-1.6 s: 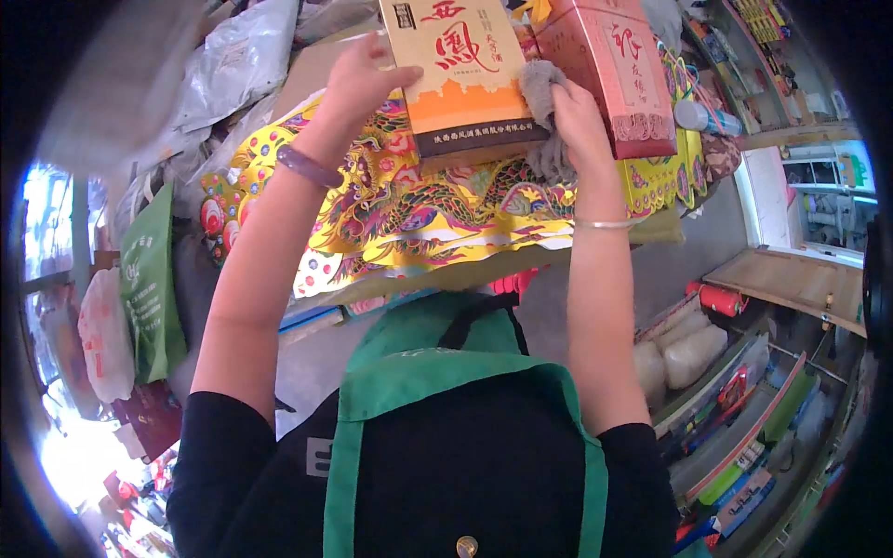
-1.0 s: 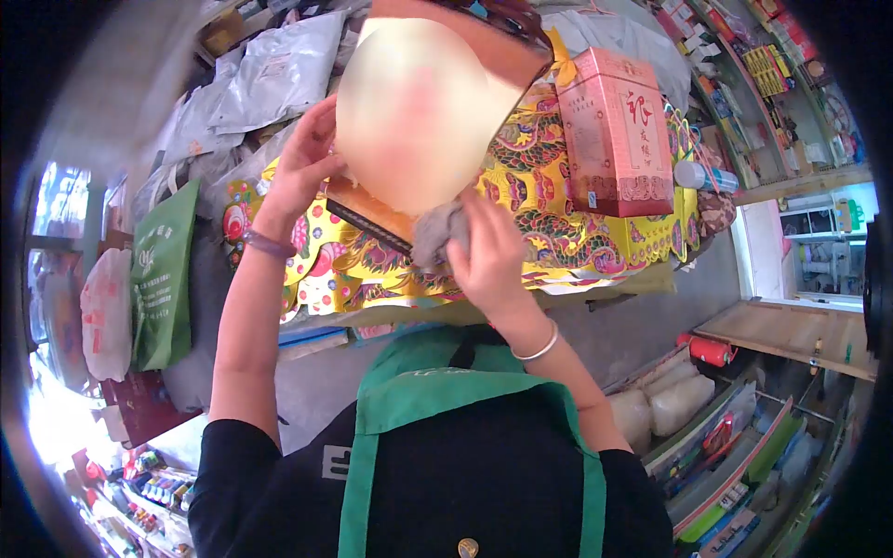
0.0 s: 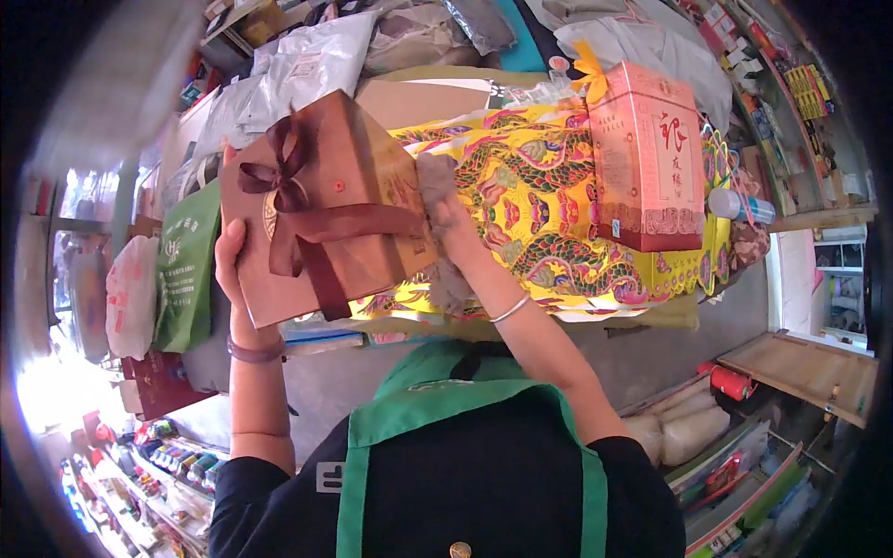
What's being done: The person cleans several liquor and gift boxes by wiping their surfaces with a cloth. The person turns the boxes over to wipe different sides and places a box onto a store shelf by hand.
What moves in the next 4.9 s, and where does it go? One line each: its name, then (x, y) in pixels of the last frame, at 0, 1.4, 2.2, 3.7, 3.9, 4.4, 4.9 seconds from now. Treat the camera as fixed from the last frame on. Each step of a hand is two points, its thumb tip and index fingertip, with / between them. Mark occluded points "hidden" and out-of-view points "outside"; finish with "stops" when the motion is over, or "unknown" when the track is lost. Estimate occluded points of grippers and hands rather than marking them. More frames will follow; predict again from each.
gold liquor gift box with brown ribboned lid: (332, 209) (285, 235) (286, 229) (304, 242) (300, 237) (293, 229) (283, 214)
grey cleaning cloth: (441, 202) (290, 215) (286, 209) (245, 212) (245, 189) (257, 225) (278, 256)
left hand: (221, 223)/(250, 165) (224, 230)/(232, 160) (228, 220)/(240, 153) (245, 217)/(245, 155) (241, 224)/(239, 165) (238, 218)/(240, 161) (239, 226)/(231, 169)
right hand: (425, 200)/(423, 170) (348, 268)/(294, 238) (326, 203)/(285, 192) (289, 222)/(258, 232) (282, 186)/(251, 183) (319, 290)/(265, 242) (337, 309)/(288, 283)

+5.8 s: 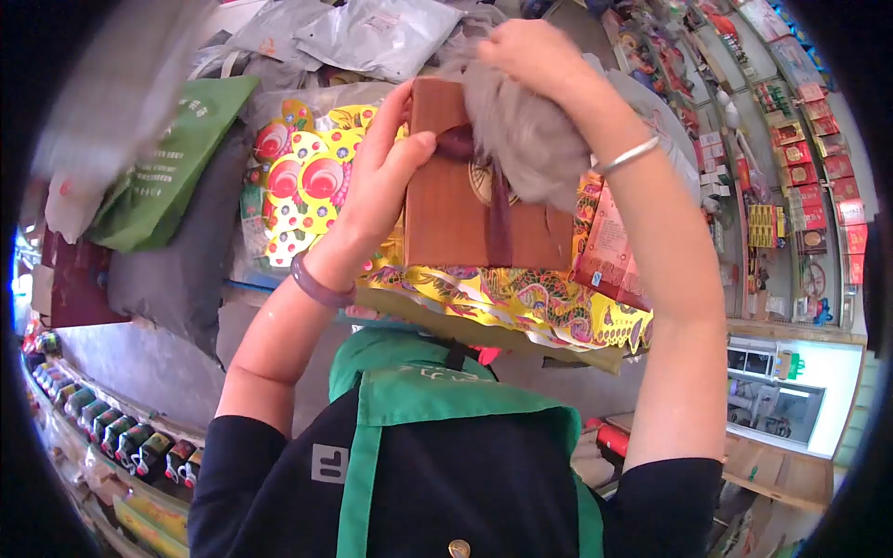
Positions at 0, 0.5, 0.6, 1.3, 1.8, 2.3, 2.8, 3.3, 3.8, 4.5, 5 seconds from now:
gold liquor gift box with brown ribboned lid: (481, 188) (461, 213) (448, 208) (492, 137) (460, 242) (504, 196) (438, 193) (552, 179) (552, 202) (549, 188) (549, 193)
grey cleaning cloth: (523, 133) (387, 99) (413, 86) (503, 260) (395, 127) (445, 95) (521, 312) (561, 323) (619, 223) (529, 246) (570, 242)
left hand: (422, 135)/(421, 84) (417, 132)/(425, 105) (415, 132)/(424, 99) (434, 110)/(435, 79) (421, 135)/(435, 113) (465, 277)/(425, 113) (409, 279)/(401, 231) (487, 184)/(492, 186) (499, 200)/(488, 160) (500, 269)/(506, 215) (506, 273)/(505, 211)
right hand: (492, 43)/(502, 48) (434, 135)/(416, 97) (458, 160)/(438, 108) (525, 318)/(512, 279) (438, 164)/(440, 131) (483, 55)/(487, 40) (524, 274)/(531, 221) (550, 255)/(586, 199) (654, 202)/(657, 189) (542, 273)/(530, 250) (566, 280)/(562, 261)

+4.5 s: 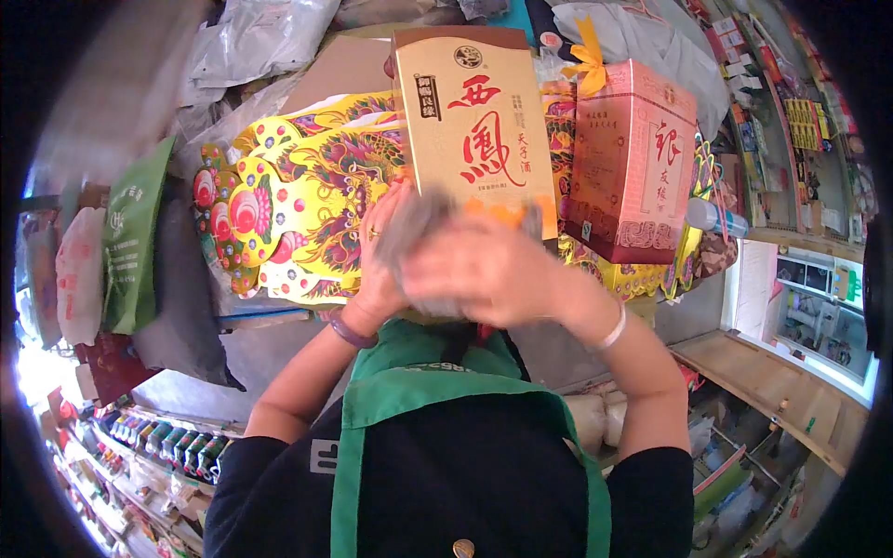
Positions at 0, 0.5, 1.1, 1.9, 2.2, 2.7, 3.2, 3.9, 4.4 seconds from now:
grey cleaning cloth: (419, 244) (500, 211) (398, 318) (416, 297) (508, 361) (727, 374) (784, 310) (811, 234) (828, 212)
left hand: (436, 255)/(413, 193) (445, 258)/(407, 189) (340, 314)/(381, 282) (418, 305)/(421, 276) (486, 347)/(503, 327) (730, 374)/(724, 367) (771, 302)/(767, 295) (817, 238)/(813, 242) (844, 161)/(845, 146)
right hand: (452, 273)/(413, 255) (506, 266)/(487, 245) (483, 330)/(497, 269) (491, 262)/(527, 198) (566, 353)/(607, 302) (733, 378)/(736, 365) (796, 321)/(796, 314) (808, 237)/(806, 228) (834, 218)/(832, 211)

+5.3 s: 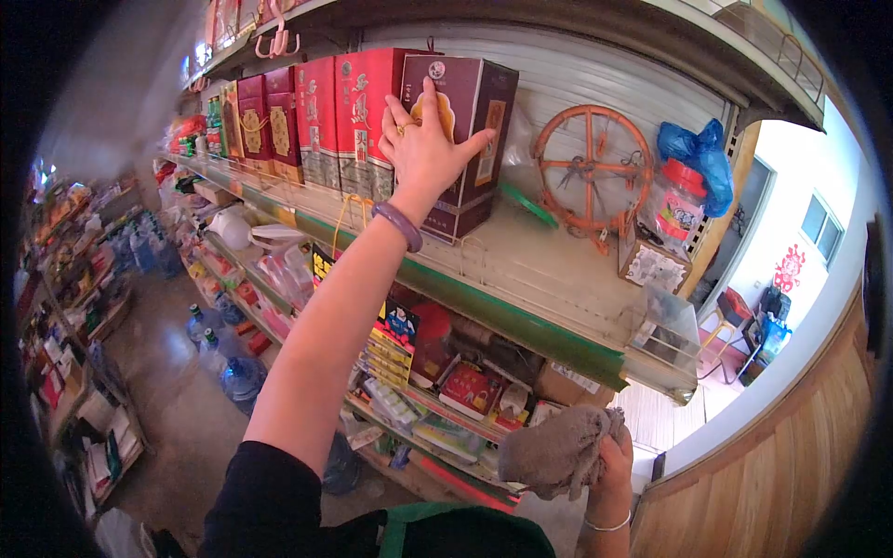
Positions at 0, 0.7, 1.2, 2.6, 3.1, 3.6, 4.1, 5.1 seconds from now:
grey cleaning cloth: (558, 449) (575, 459) (589, 462) (400, 485) outside outside outside hidden
maroon liquor box with orange labels: (458, 139) (458, 147) (463, 137) (228, 510) hidden hidden outside hidden
left hand: (491, 136)/(425, 79) (495, 129)/(404, 71) (478, 117)/(381, 67) unknown
right hand: (602, 434)/(588, 411) (622, 445)/(608, 423) (633, 449)/(620, 428) (426, 450)/(383, 440) outside outside outside unknown

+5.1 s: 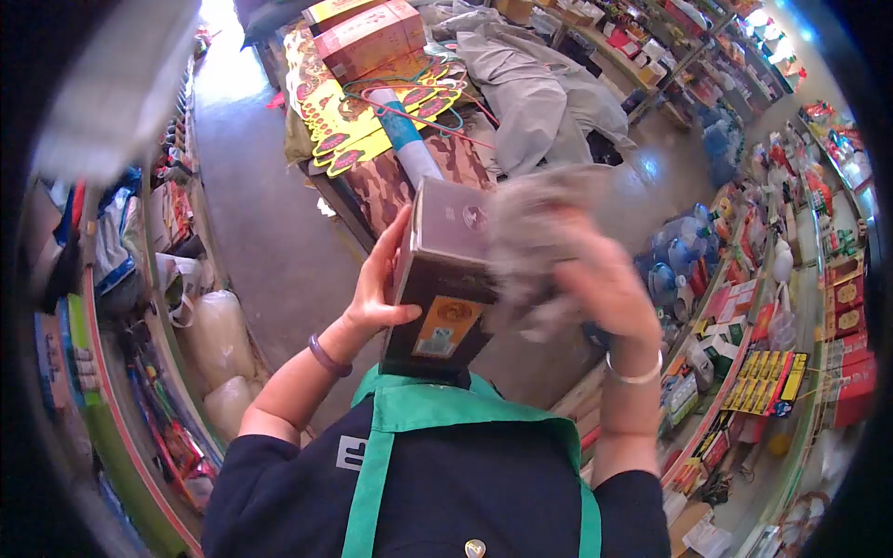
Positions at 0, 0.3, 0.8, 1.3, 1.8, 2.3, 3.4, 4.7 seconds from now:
grey cleaning cloth: (537, 237) (411, 231) (411, 157) (467, 170) (484, 186) (463, 150) (481, 247) (480, 202)
maroon liquor box with orange labels: (446, 279) (403, 277) (426, 253) (440, 235) (444, 237) (487, 237) (420, 235) (414, 237)
left hand: (417, 312)/(407, 206) (380, 285)/(382, 199) (399, 273)/(398, 189) (414, 257)/(407, 169) (424, 260)/(412, 173) (431, 286)/(433, 187) (374, 250)/(395, 217) (373, 240)/(396, 213)
right hand: (573, 273)/(553, 222) (393, 206)/(361, 181) (436, 197)/(396, 158) (499, 218)/(467, 193) (514, 232)/(487, 215) (472, 161)/(442, 136) (469, 267)/(483, 228) (461, 234)/(468, 207)

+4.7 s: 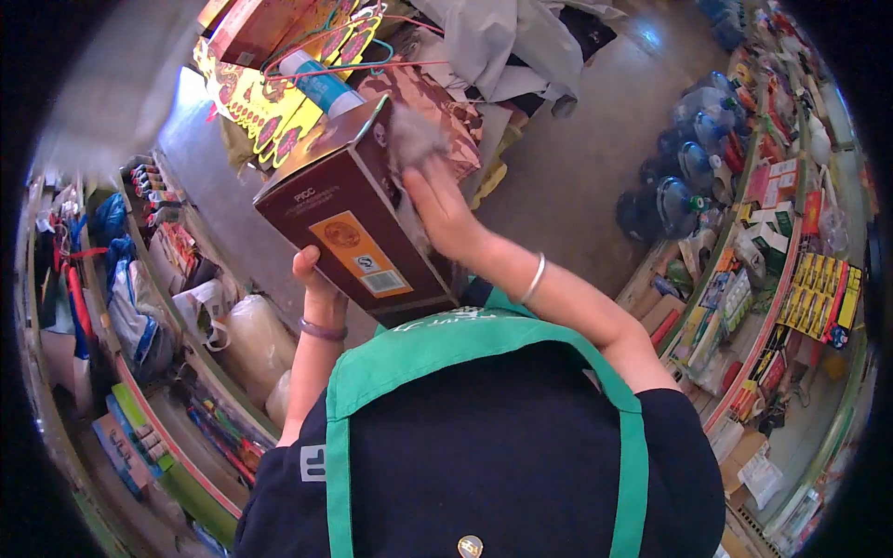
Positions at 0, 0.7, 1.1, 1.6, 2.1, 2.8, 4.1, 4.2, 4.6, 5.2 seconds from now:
grey cleaning cloth: (416, 153) (454, 237) (378, 134) (373, 207) (347, 245) (372, 242) (451, 253) (518, 161) (504, 156) (486, 151)
maroon liquor box with orange labels: (356, 223) (356, 228) (359, 226) (372, 225) (384, 207) (381, 197) (369, 199) (361, 205) (388, 199) (391, 204)
left hand: (306, 252)/(329, 201) (302, 243)/(327, 199) (309, 225)/(334, 180) (322, 215)/(322, 157) (331, 203)/(324, 153) (336, 202)/(327, 148) (321, 195)/(325, 153) (310, 201)/(327, 160) (314, 218)/(354, 171) (317, 215)/(360, 174)
right hand: (402, 205)/(404, 165) (443, 240)/(430, 218) (373, 206)/(356, 155) (378, 188)/(343, 139) (359, 217)/(318, 207) (398, 241)/(367, 231) (481, 236)/(462, 235) (524, 162)/(505, 148) (473, 105)/(446, 98) (442, 127)/(423, 116)

